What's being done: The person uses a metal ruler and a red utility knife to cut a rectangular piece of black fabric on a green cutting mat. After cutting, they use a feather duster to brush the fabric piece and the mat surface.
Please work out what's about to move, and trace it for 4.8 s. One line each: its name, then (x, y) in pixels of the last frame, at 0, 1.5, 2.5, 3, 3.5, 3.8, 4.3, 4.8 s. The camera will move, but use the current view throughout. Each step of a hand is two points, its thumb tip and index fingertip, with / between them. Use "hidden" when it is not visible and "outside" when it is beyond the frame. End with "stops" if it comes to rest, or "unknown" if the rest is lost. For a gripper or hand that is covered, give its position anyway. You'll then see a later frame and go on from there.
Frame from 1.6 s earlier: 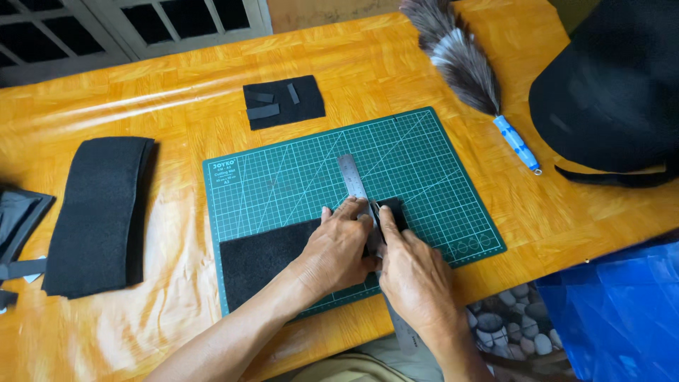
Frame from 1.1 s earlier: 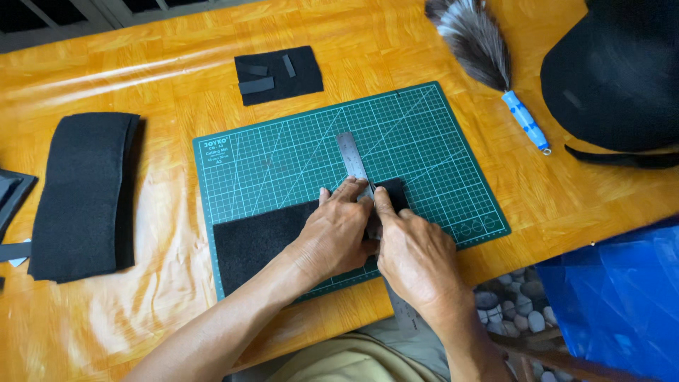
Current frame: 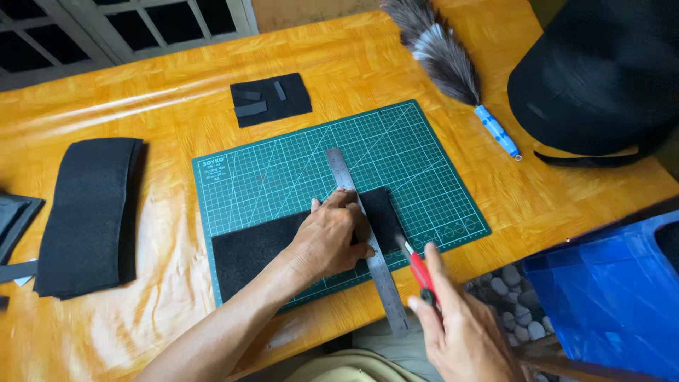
red utility knife: (420, 272) (364, 207) (366, 206) (379, 247) (405, 281) (391, 222) (369, 209) (374, 233)
metal ruler: (368, 238) (362, 228) (361, 221) (362, 225) (368, 235) (368, 237) (365, 235) (363, 228)
left hand: (370, 254)/(361, 234) (356, 245)/(360, 206) (362, 251)/(362, 211) (366, 252)/(361, 234) (371, 255)/(356, 224) (376, 254)/(359, 216) (372, 268)/(359, 215) (371, 263)/(360, 217)
right hand: (414, 304)/(431, 243) (376, 241)/(367, 196) (378, 242)/(369, 199) (401, 298)/(384, 243) (406, 316)/(405, 262) (389, 252)/(391, 203) (367, 237)/(369, 195) (392, 267)/(378, 224)

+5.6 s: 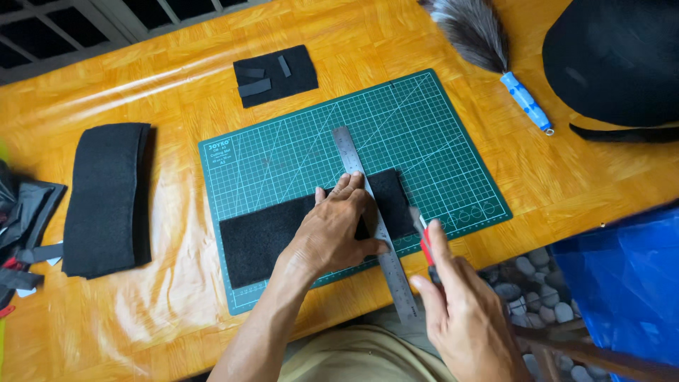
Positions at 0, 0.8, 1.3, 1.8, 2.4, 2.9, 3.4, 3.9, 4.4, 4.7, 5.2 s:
red utility knife: (428, 247) (422, 193) (417, 187) (398, 190) (372, 196) (397, 249) (373, 191) (382, 219) (383, 189) (371, 192) (394, 244)
left hand: (386, 254)/(367, 217) (383, 255)/(367, 205) (382, 252)/(366, 200) (380, 252)/(366, 204) (368, 242)/(365, 192) (382, 249)/(364, 199) (374, 244)/(366, 193) (377, 246)/(367, 196) (379, 251)/(365, 200) (375, 246)/(367, 189) (380, 249)/(365, 202)
right hand: (413, 281)/(434, 223) (418, 228)/(435, 177) (414, 221)/(425, 172) (394, 217)/(403, 172) (384, 231)/(375, 184) (402, 292)/(401, 241) (388, 229)/(377, 177) (391, 251)/(384, 209) (381, 220)/(384, 173) (381, 222)/(374, 178) (399, 284)/(397, 235)

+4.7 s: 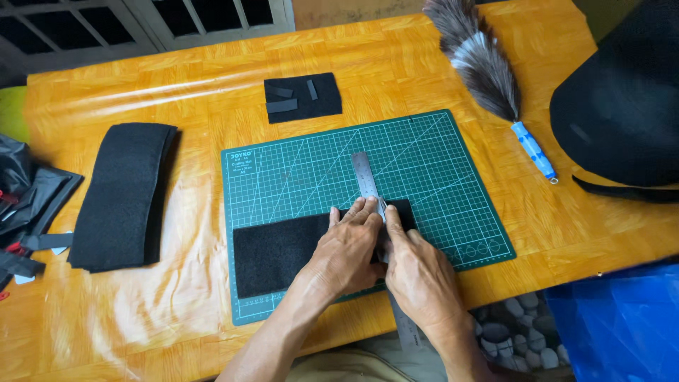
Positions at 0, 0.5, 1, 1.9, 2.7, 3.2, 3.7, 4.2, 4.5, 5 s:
red utility knife: (386, 219) (404, 271) (430, 231) (427, 208) (431, 208) (432, 210) (430, 209) (443, 220) (455, 270) (444, 301)
left hand: (384, 272)/(381, 215) (389, 274)/(378, 228) (388, 278)/(380, 223) (386, 272)/(383, 216) (391, 271)/(385, 219) (395, 274)/(385, 221) (393, 271)/(383, 219) (393, 276)/(382, 225) (393, 276)/(381, 234) (391, 277)/(383, 229)
right hand: (394, 248)/(391, 206) (406, 311)/(407, 263) (415, 247)/(434, 239) (418, 223)/(425, 210) (409, 234)/(429, 209) (407, 237)/(431, 208) (407, 237)/(430, 208) (417, 247)/(446, 221) (425, 296)/(456, 265) (415, 326)/(443, 301)

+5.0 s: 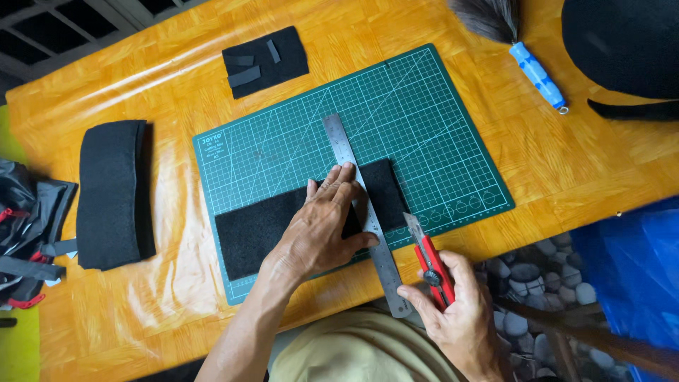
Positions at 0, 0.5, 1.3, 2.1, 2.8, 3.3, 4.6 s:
red utility knife: (430, 264) (427, 276) stops
right hand: (400, 292)/(429, 264) (400, 297)/(425, 274) (387, 322)/(422, 271) stops

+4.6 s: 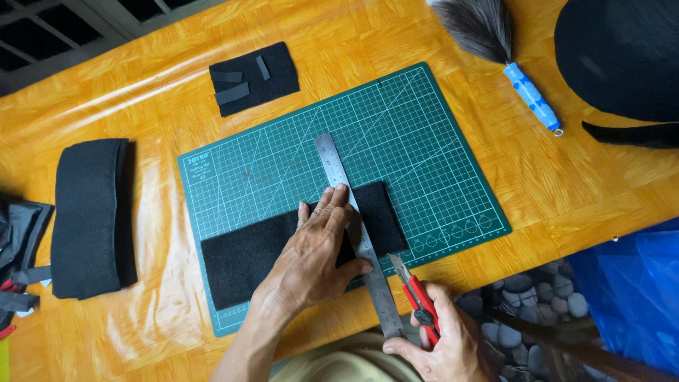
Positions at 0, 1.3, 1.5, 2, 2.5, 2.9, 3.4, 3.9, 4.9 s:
red utility knife: (418, 300) (352, 211) (359, 227) (367, 220) (352, 215) (366, 250) (417, 223) (397, 212) (384, 286)
left hand: (366, 271)/(354, 213) (356, 255)/(353, 205) (363, 261)/(352, 212) (366, 265)/(351, 211) (363, 264)/(352, 209) (367, 267)/(351, 215) stops
right hand: (385, 347)/(412, 291) (360, 246)/(354, 198) (368, 262)/(365, 214) (367, 257)/(369, 195) (364, 245)/(354, 198) (376, 286)/(370, 236) (396, 252)/(425, 200) (398, 234)/(403, 188) (388, 328)/(388, 273)

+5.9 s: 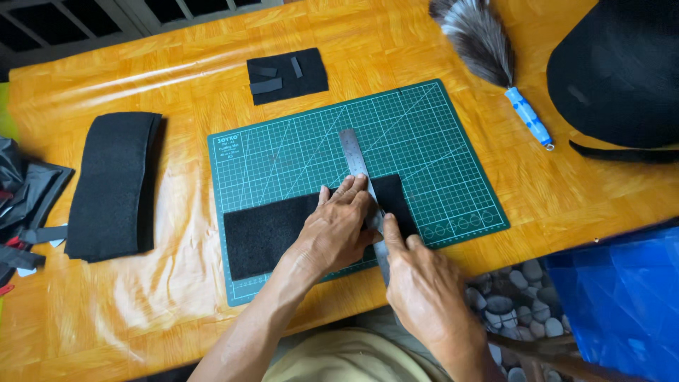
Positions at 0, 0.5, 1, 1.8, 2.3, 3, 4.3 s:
red utility knife: (385, 224) (398, 270) (423, 293) (406, 209) (407, 201) (406, 192) (441, 203)
metal ruler: (375, 221) (375, 229) (378, 235) (386, 236) (384, 234) (377, 228) (378, 225)
left hand: (375, 235)/(368, 207) (378, 241)/(367, 206) (377, 242)/(369, 225) (391, 249)/(376, 209) (389, 248)/(376, 207) (377, 242)/(370, 202) (379, 243)/(371, 212)
right hand: (401, 262)/(389, 214) (401, 310)/(401, 261) (419, 324)/(431, 268) (404, 234)/(419, 218) (402, 229)/(420, 212) (401, 229)/(410, 178) (435, 218)/(452, 182)

